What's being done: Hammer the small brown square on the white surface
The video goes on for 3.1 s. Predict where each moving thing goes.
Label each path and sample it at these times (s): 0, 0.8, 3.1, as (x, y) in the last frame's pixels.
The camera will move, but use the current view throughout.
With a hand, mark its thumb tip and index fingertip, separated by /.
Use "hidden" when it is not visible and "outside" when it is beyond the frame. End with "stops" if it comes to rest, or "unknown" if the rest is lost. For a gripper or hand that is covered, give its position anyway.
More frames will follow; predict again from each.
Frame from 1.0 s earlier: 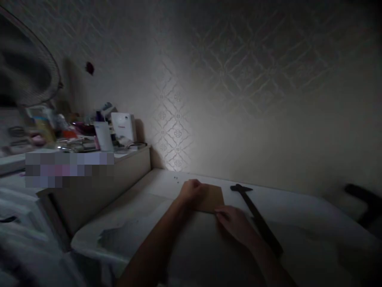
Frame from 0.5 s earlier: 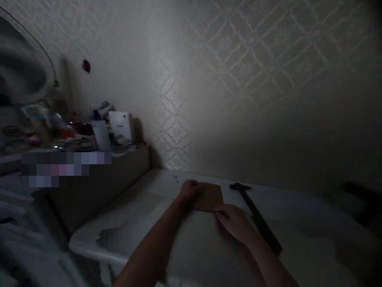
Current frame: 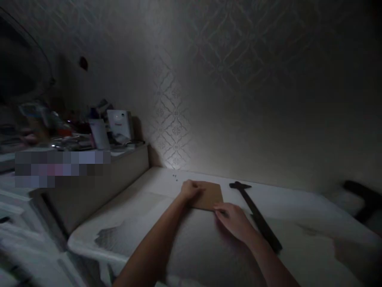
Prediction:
left hand: (204, 189)/(201, 191) (205, 187)/(201, 191) (204, 198)/(193, 182)
right hand: (218, 211)/(212, 209) (253, 211)/(253, 198) unknown

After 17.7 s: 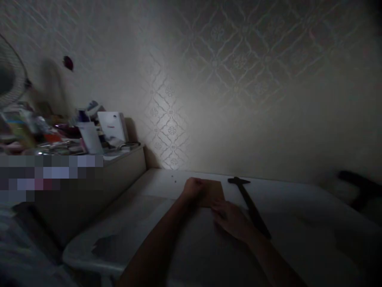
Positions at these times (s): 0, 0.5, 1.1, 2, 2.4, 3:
right hand: (215, 213)/(209, 207) (216, 214)/(208, 207) (215, 214)/(209, 208) (216, 214)/(209, 208) (216, 214)/(208, 207) (240, 200)/(236, 192)

